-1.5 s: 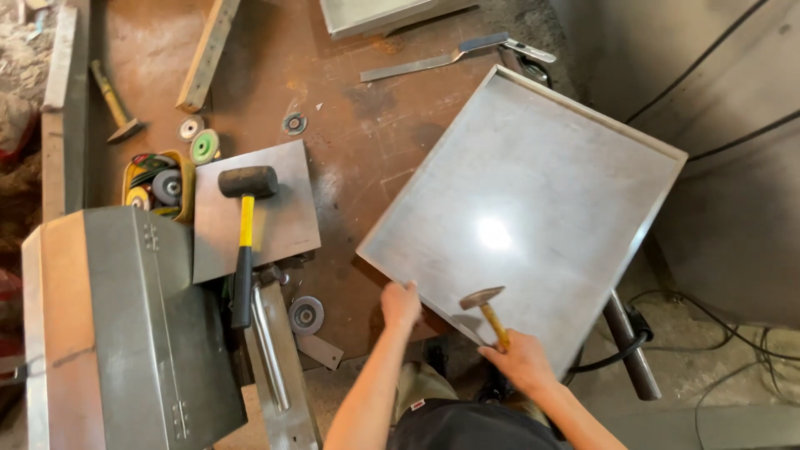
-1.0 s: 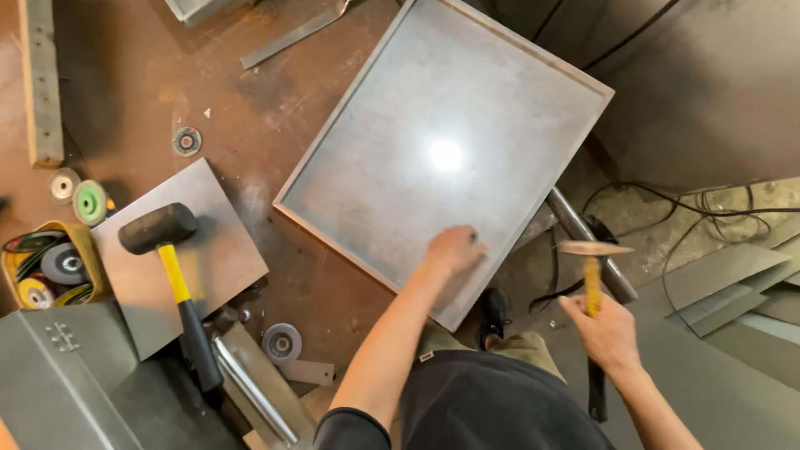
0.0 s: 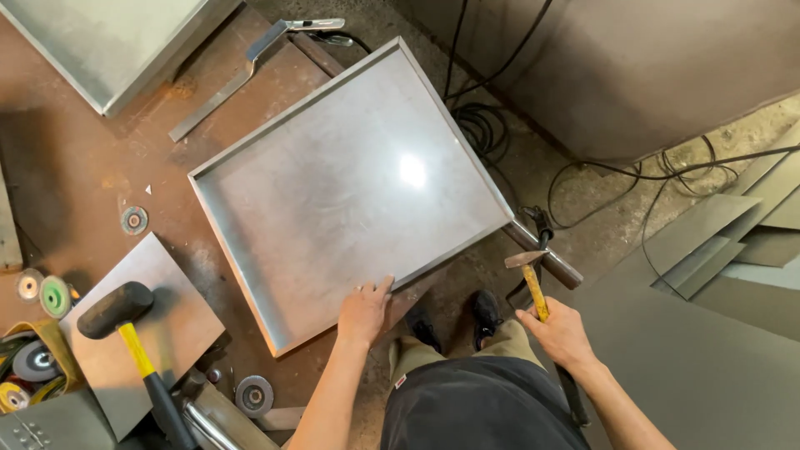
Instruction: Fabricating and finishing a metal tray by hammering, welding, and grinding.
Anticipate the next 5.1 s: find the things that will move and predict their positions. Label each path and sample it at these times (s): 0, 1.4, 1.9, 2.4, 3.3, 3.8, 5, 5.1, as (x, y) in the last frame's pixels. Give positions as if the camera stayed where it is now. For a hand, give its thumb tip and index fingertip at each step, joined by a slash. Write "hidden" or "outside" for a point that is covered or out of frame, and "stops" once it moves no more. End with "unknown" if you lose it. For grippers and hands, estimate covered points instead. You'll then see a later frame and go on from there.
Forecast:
shallow steel tray: (350, 200) (351, 201) (335, 238) (335, 238) (353, 222) (356, 216) (337, 223) (333, 221)
small steel hammer with yellow and black handle: (541, 309) (436, 258) (421, 281) (411, 310) (402, 321) stops
black rubber mallet with yellow handle: (138, 352) (138, 352) (196, 320) (241, 296) (536, 229) (548, 232) (452, 171) (440, 151)
left hand: (387, 301)/(388, 280) (181, 372)/(139, 389) unknown
right hand: (520, 314)/(536, 320) (430, 271)/(430, 248) (418, 284)/(424, 266) (422, 310)/(432, 286) (535, 246)/(549, 257) (537, 249)/(545, 258) (458, 177)/(473, 181) (448, 165)/(463, 169)

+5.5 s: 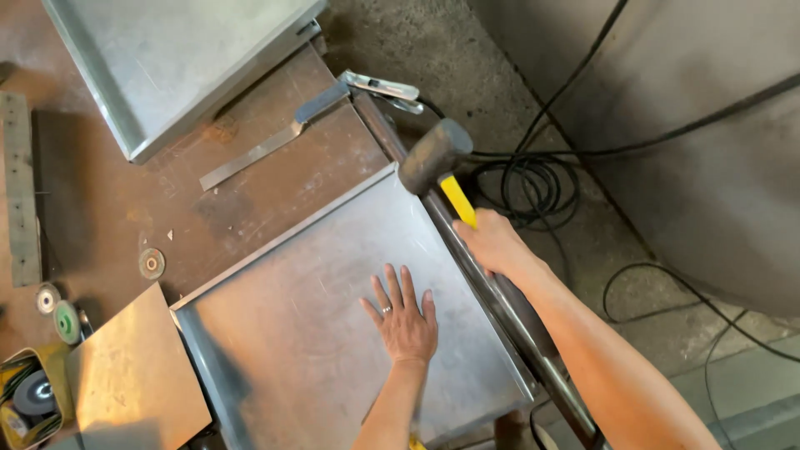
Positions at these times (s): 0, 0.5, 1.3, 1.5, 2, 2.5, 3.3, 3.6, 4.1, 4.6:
shallow steel tray: (356, 328) (347, 340) (376, 300) stops
small steel hammer with yellow and black handle: (415, 442) (415, 442) (459, 428) (460, 449) (469, 437) stops
black rubber mallet with yellow handle: (459, 202) (410, 257) (360, 302) stops
black welding electrode holder with rod: (614, 364) (614, 364) (614, 364) (614, 364) (614, 364) (634, 365) outside outside outside outside
left hand: (428, 295)/(402, 269) (419, 295)/(393, 271) (431, 362)/(423, 342) (533, 373)/(529, 342) (551, 365)/(564, 334) (554, 365)/(568, 341) (564, 354)/(573, 330) (559, 355)/(566, 331) stops
right hand: (455, 229)/(472, 242) (417, 279)/(433, 275) (461, 449)/(470, 421) outside/(462, 439) outside (646, 348)/(651, 357) outside outside outside outside

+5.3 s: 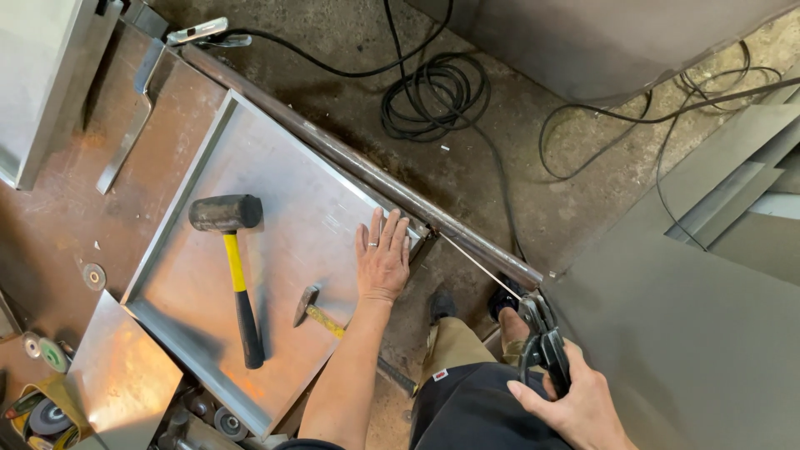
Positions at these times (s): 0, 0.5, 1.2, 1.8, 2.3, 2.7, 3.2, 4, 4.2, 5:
small steel hammer with yellow and black handle: (341, 334) (341, 334) (341, 334) (341, 334) (341, 334) (341, 334) (341, 334) (341, 334) (358, 334) (453, 296)
black welding electrode holder with rod: (545, 337) (541, 343) (543, 367) (533, 367) (538, 365) (539, 361) (526, 209) (484, 211) stops
left hand: (406, 240)/(404, 218) (413, 244)/(403, 217) (405, 238)/(402, 217) (404, 240)/(401, 220) (404, 244)/(403, 224) (404, 238)/(403, 217) (406, 237)/(404, 216) (400, 234)/(401, 210) (337, 225)/(326, 203) (425, 253)/(410, 216)
right hand: (512, 383)/(546, 342) (510, 384)/(541, 353) (510, 412)/(542, 363) (501, 411)/(530, 356) (506, 412)/(534, 362) (508, 408)/(537, 361) (503, 211)/(509, 221) (373, 375)/(388, 339) (377, 351)/(387, 336) (455, 297)/(471, 306)

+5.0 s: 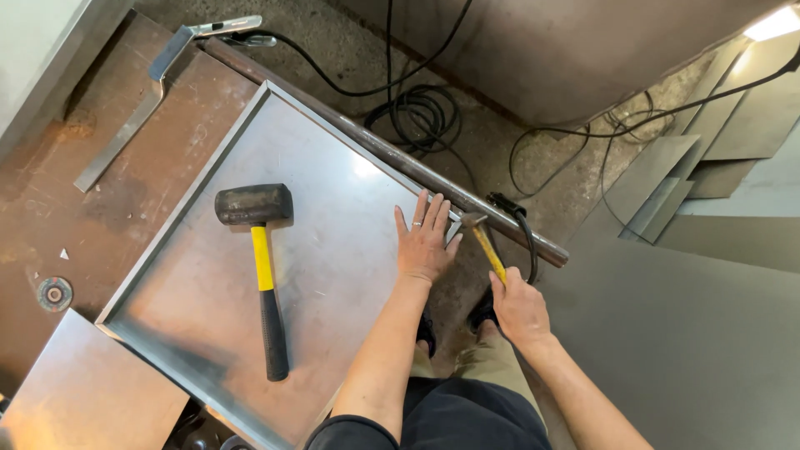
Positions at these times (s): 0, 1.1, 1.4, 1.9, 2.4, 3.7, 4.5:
shallow steel tray: (278, 273) (278, 255) (278, 261) (276, 252) (277, 249) (289, 243) (294, 251)
small steel hammer with yellow and black handle: (499, 270) (512, 250) (496, 296) (468, 296) (457, 294) (524, 257) (476, 211)
black rubber mallet with yellow handle: (262, 260) (262, 260) (262, 260) (262, 260) (262, 260) (262, 260) (272, 232)
left hand: (458, 237)/(446, 200) (457, 242)/(442, 201) (453, 237)/(440, 199) (439, 235)/(446, 213) (440, 236)/(448, 212) (441, 237)/(449, 207) (304, 305)/(289, 293)
right hand: (492, 276)/(507, 284) (502, 257)/(501, 242) (485, 287)/(486, 298) (466, 279)/(457, 290) (463, 274)/(454, 282) (510, 258)/(518, 271) (467, 219)/(493, 217)

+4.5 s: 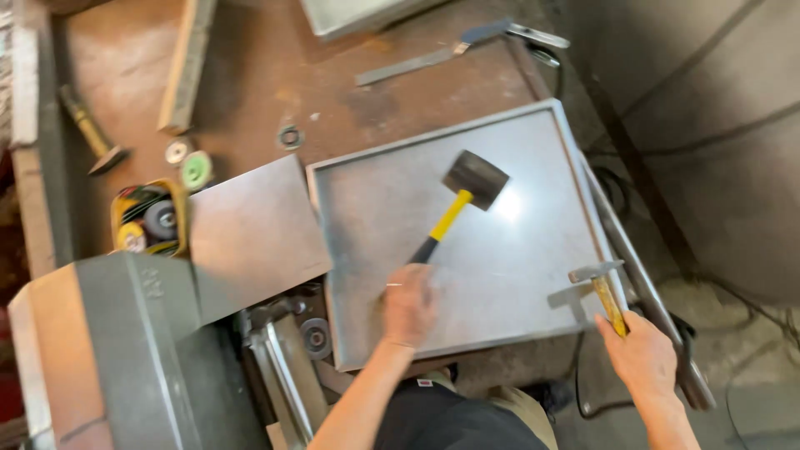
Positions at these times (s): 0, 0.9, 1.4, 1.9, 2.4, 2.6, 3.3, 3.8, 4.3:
shallow steel tray: (456, 238) (456, 238) (456, 238) (456, 238) (427, 241) (442, 236) (501, 250) (432, 234) (409, 226)
small steel hammer with yellow and black handle: (615, 319) hidden hidden hidden (523, 306) (577, 273) (526, 322) (492, 354) (510, 387)
black rubber mallet with yellow handle: (450, 217) (393, 213) stops
flat steel sheet offcut: (256, 235) (237, 197) (173, 143) (179, 191) (190, 180) stops
left hand: (431, 285)/(429, 268) (280, 221)/(288, 233) (204, 161)/(201, 169) (193, 233)/(196, 233) (335, 266)/(324, 258) (338, 276)/(318, 263) (369, 229)/(371, 225) (404, 215)/(404, 201) (462, 310)/(455, 306)

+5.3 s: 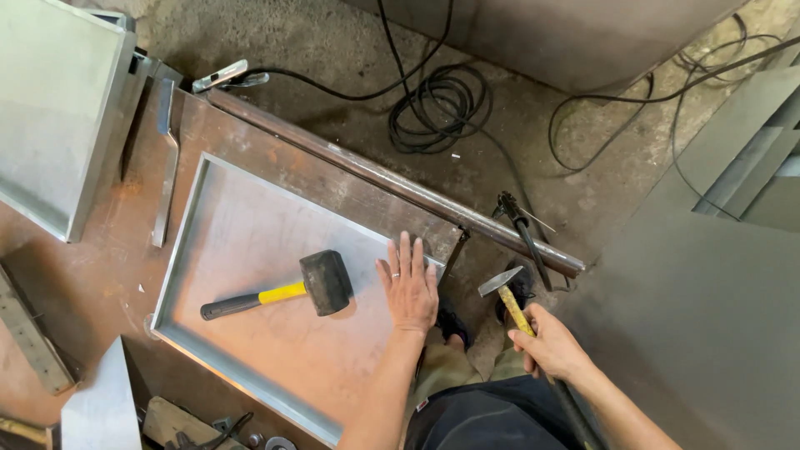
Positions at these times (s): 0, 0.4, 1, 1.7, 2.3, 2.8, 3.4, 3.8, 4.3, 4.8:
shallow steel tray: (294, 294) (291, 290) (264, 319) (264, 319) (273, 320) (284, 308) (275, 313) (275, 313) (265, 294) (250, 302)
small steel hammer with yellow and black handle: (525, 329) (527, 329) (479, 318) (291, 336) stops
black rubber mallet with yellow handle: (280, 294) (280, 294) (280, 294) (301, 306) (510, 361) (463, 327) (411, 297) (334, 295) (329, 301) (329, 301)
black welding electrode holder with rod: (514, 212) (514, 212) (514, 212) (514, 212) (514, 212) (514, 212) (514, 212) (514, 212) (498, 199) (510, 177)
left hand: (429, 269)/(414, 243) (428, 270)/(425, 253) (372, 288)/(362, 269) (301, 333)/(306, 324) (420, 232)/(409, 240) (437, 208)/(421, 235) (300, 259)/(326, 271) (365, 324)/(353, 321) (413, 254)/(399, 235) (411, 261)/(398, 239)
right hand: (511, 332)/(519, 329) (514, 335)/(522, 330) (462, 321)/(463, 311) (324, 350)/(325, 332) (498, 349)/(501, 365) (450, 313)/(456, 317) (405, 312)/(410, 287) (440, 265)/(441, 261) (494, 199)/(506, 203) (512, 187)/(511, 189)

